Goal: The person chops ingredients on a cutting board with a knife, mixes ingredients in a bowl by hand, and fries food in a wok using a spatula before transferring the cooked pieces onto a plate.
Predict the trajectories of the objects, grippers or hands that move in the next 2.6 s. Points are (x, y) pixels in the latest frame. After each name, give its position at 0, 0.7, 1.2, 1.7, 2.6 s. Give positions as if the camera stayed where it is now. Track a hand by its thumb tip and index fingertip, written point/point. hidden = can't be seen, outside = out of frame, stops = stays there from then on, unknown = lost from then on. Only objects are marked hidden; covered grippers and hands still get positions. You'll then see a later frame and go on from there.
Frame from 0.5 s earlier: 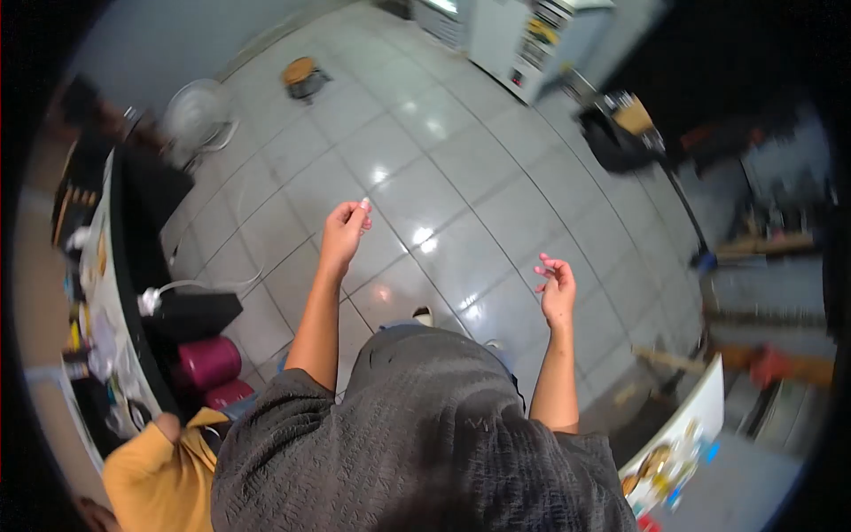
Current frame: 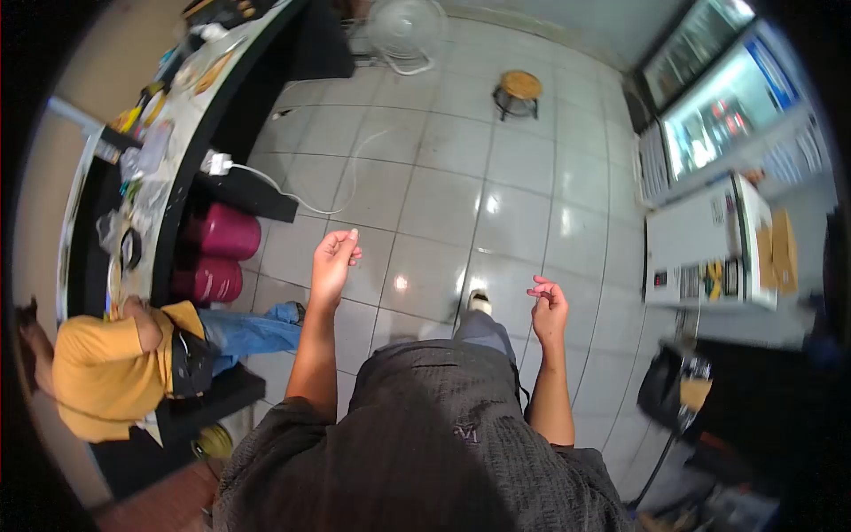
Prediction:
left hand: (353, 233)/(356, 239) (264, 107)/(272, 112) (231, 72)/(243, 74) (218, 60)/(223, 62) (197, 84)/(194, 95)
right hand: (542, 302)/(537, 289) (403, 73)/(396, 73) (350, 30)/(339, 32) (285, 16)/(280, 17) (233, 47)/(232, 45)

